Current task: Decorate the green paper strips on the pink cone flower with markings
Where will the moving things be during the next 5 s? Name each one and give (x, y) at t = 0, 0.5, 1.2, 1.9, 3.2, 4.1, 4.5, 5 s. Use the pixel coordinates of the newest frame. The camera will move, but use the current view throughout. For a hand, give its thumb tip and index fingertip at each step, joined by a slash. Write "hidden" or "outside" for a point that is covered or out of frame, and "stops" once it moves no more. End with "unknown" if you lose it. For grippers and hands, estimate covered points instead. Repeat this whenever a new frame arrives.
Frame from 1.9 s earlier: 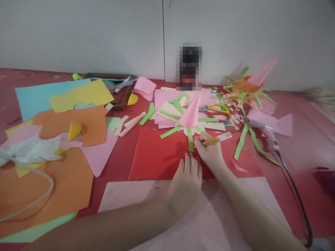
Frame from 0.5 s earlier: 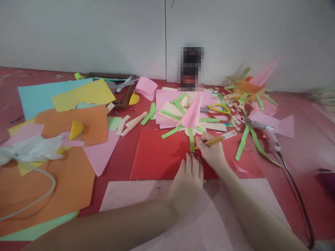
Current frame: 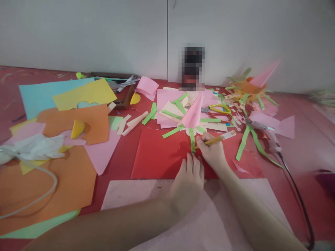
yellow pen with clear cap: (215, 140) (215, 140) (214, 141) (215, 141) (214, 141) (242, 133) (254, 133) (261, 134)
left hand: (201, 175)/(199, 159) (202, 175)/(199, 159) (203, 175)/(199, 159) (203, 175)/(198, 159) (202, 175)/(199, 160) (203, 171)/(198, 158) (192, 96)/(194, 95) (200, 90)/(199, 90)
right hand: (199, 139)/(207, 146) (198, 138)/(207, 147) (197, 138)/(205, 147) (199, 140)/(207, 147) (200, 141)/(208, 148) (224, 126)/(229, 136) (236, 123)/(241, 133) (239, 123)/(244, 133)

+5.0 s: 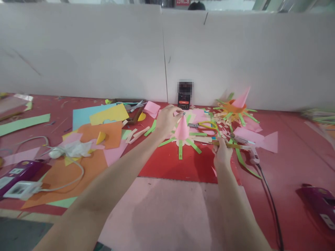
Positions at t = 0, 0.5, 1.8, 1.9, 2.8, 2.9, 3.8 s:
yellow pen with clear cap: (234, 146) (234, 146) (232, 145) (232, 145) (215, 143) (214, 144) (200, 147)
pink cone paper flower with green strips: (182, 131) (182, 130) (183, 133) (184, 133) (185, 136) (185, 136) (188, 138)
left hand: (183, 113)/(183, 113) (181, 110)/(182, 110) (185, 116)/(188, 115) (187, 117)/(190, 117) (181, 153)/(186, 151) (182, 158)/(188, 154) (181, 165)/(184, 160)
right hand: (218, 137)/(222, 145) (218, 138)/(221, 145) (216, 138)/(221, 146) (215, 138)/(220, 145) (204, 137)/(208, 146) (202, 137)/(205, 146) (188, 142)/(192, 151)

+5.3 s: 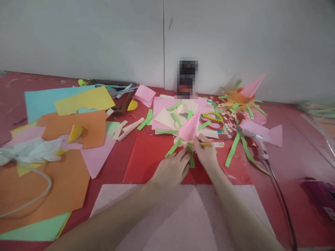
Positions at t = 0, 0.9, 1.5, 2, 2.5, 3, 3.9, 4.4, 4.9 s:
left hand: (186, 164)/(189, 157) (185, 164)/(189, 158) (186, 164)/(189, 158) (186, 164)/(189, 156) (185, 164)/(188, 157) (186, 164)/(189, 157) (185, 166)/(189, 159) (185, 168)/(191, 166) (186, 168)/(191, 166)
right hand: (195, 137)/(201, 147) (195, 138)/(201, 147) (195, 137)/(201, 147) (193, 138)/(199, 147) (193, 138)/(199, 147) (193, 138)/(199, 147) (201, 134)/(200, 145) (193, 139)/(200, 149) (193, 139)/(199, 148)

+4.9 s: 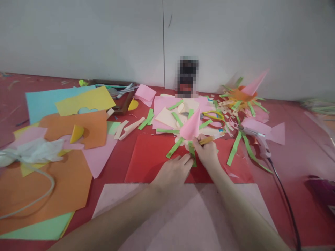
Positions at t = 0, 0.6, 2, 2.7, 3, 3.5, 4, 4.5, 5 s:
yellow pen with clear cap: (207, 140) (209, 140) (206, 140) (213, 140) (216, 147) (213, 146) stops
left hand: (188, 168)/(193, 166) (187, 167)/(193, 165) (187, 167)/(192, 166) (187, 175)/(193, 163) (191, 181)/(194, 168) (194, 184)/(195, 171) stops
right hand: (195, 138)/(200, 147) (195, 137)/(202, 147) (197, 140)/(203, 148) (200, 140)/(205, 149) (200, 142)/(206, 152) (197, 143)/(203, 154) stops

